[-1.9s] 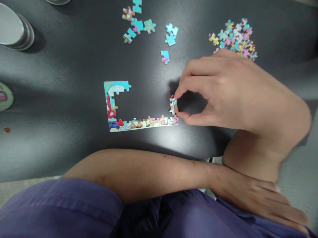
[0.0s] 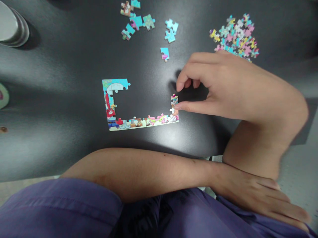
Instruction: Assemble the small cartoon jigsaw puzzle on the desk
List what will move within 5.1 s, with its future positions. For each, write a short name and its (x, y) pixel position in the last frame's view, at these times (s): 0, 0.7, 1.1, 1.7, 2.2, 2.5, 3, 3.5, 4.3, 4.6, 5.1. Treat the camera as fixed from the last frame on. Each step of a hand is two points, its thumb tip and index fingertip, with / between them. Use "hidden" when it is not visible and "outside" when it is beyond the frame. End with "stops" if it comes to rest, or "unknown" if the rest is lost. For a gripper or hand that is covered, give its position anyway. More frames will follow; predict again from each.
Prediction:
small teal puzzle piece: hidden hidden hidden hidden hidden (241, 23) (270, 21) (256, 33) (249, 35) (249, 35) hidden
left hand: (266, 203)/(291, 231) (265, 202)/(288, 230) (269, 205)/(281, 225) (274, 209)/(277, 220) (271, 206)/(272, 217) (274, 208)/(274, 218) (270, 209)/(271, 218) (271, 210)/(269, 216) (229, 192)/(263, 214) (244, 203)/(266, 215) (216, 180)/(266, 205)
right hand: (181, 105)/(180, 97) (194, 69)/(201, 64) (259, 7)/(268, 10) (246, 13)/(245, 13) (225, 42)/(227, 38) (237, 30)/(244, 27) (268, 24)/(273, 21) (256, 37)/(263, 31) (257, 26)/(255, 27) (262, 16)/(259, 19) (166, 58)/(161, 51)

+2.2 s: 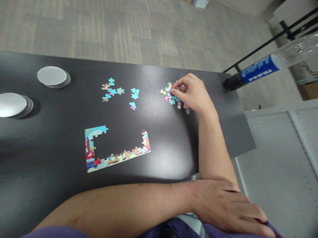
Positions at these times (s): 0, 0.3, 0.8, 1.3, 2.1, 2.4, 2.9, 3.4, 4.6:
small teal puzzle piece: hidden (174, 86) (193, 81) (189, 86) (185, 87) (185, 87) hidden hidden hidden
left hand: (248, 217)/(262, 234) (249, 218)/(263, 233) (247, 221)/(260, 234) (249, 221)/(258, 234) (219, 216)/(255, 234) (231, 224)/(258, 234) (205, 205)/(253, 220) (158, 115)/(160, 101) (100, 97)/(108, 91)
right hand: (173, 92)/(173, 90) (175, 88)/(177, 87) (193, 82)/(194, 81) (190, 87)/(192, 85) (187, 83)/(187, 83) (187, 80)/(186, 80) (135, 107)/(132, 103) (136, 109)/(138, 108) (137, 102)/(132, 97)

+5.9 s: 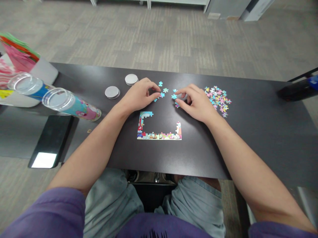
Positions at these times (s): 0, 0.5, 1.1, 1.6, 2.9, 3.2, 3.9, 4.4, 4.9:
brown and white puzzle edge piece: (158, 90) (160, 90) (174, 98) (178, 119) stops
blue and pink puzzle corner piece: (177, 105) (177, 105) (177, 105) (177, 105) (179, 106) (179, 112) stops
left hand: (156, 96)/(158, 93) (161, 95)/(163, 90) (184, 101)/(171, 98) (161, 92)/(160, 90) (175, 118)/(171, 115) (174, 122)/(171, 116) (175, 121)/(171, 116) (152, 87)/(152, 87) (159, 98)/(162, 95)
right hand: (176, 101)/(173, 96) (174, 102)/(172, 97) (168, 102)/(173, 94) (174, 124)/(177, 118) (173, 110)/(182, 104) (174, 116)/(181, 110) (174, 119)/(178, 111) (178, 103)/(176, 96) (177, 104)/(172, 96)

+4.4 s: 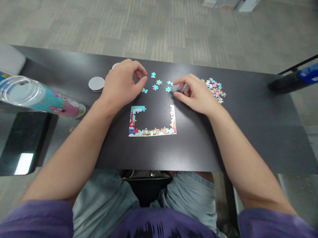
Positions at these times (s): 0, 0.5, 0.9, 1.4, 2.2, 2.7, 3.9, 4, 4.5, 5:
blue puzzle piece with magenta patch: (156, 87) (156, 87) (156, 87) (159, 99) (168, 107) stops
blue puzzle piece with dark patterned tip: (145, 91) (145, 91) (145, 91) (145, 91) (145, 91) (145, 91) (145, 91) (145, 91) (152, 101) (152, 108)
left hand: (144, 79)/(145, 78) (152, 92)/(155, 87) (153, 88)/(152, 85) (158, 101)/(155, 97) (169, 110)/(164, 106) (153, 86)/(150, 86) (149, 95)/(145, 93) (147, 99)/(143, 97) (143, 110)/(139, 102) (142, 110)/(139, 102)
right hand: (173, 96)/(170, 88) (172, 97)/(166, 89) (171, 99)/(167, 90) (170, 99)/(167, 89) (167, 100)/(169, 89) (166, 108)/(167, 93) (169, 96)/(166, 90) (165, 96)/(163, 92) (155, 103)/(153, 100) (153, 112)/(153, 107)

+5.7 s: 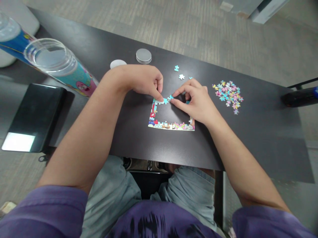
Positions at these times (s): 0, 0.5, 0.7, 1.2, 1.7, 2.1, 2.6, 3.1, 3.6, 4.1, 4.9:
green and turquoise puzzle piece: (182, 77) (182, 77) (182, 77) (182, 77) (182, 77) (182, 77) (182, 77) (182, 85) (176, 97) (172, 102) (172, 101)
turquoise puzzle piece with round tab: (176, 68) (176, 68) (176, 68) (176, 68) (176, 68) (176, 68) (176, 68) (173, 74) (173, 74) (173, 74) (173, 77)
left hand: (161, 102)/(156, 95) (160, 102)/(157, 95) (160, 101)/(156, 94) (160, 101)/(156, 94) (161, 101)/(157, 95) (161, 100)/(158, 95) (165, 80)/(170, 74) (167, 76)/(170, 73) (170, 93)/(171, 74) (166, 101)/(172, 76) (172, 78)/(172, 75)
right hand: (170, 100)/(173, 97) (174, 99)/(172, 97) (173, 101)/(171, 98) (169, 105)/(172, 100) (167, 104)/(169, 99) (165, 103)/(168, 99) (182, 87)/(180, 79) (182, 87)/(178, 83) (175, 99)/(176, 98) (170, 104)/(171, 102) (189, 87)/(187, 84)

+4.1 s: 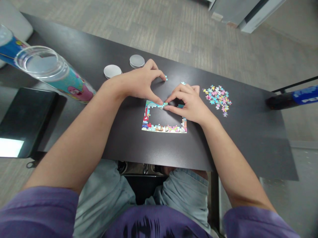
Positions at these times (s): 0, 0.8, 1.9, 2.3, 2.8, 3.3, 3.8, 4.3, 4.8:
light blue puzzle edge piece: (183, 83) (183, 83) (183, 87) (188, 95) (184, 97) (183, 97) (183, 97) (176, 101) (170, 105)
plain turquoise puzzle piece: (181, 90) (181, 90) (181, 90) (181, 90) (181, 90) (175, 95) stops
left hand: (159, 104)/(165, 80) (165, 83)/(165, 79) (162, 85)/(167, 82) stops
right hand: (163, 107)/(165, 105) (182, 91)/(180, 88) (185, 90)/(183, 88) (190, 96)/(186, 94) (185, 99)/(182, 97) (176, 95)/(172, 95) (181, 101)/(181, 97) (173, 102)/(177, 101) (167, 104)/(170, 105)

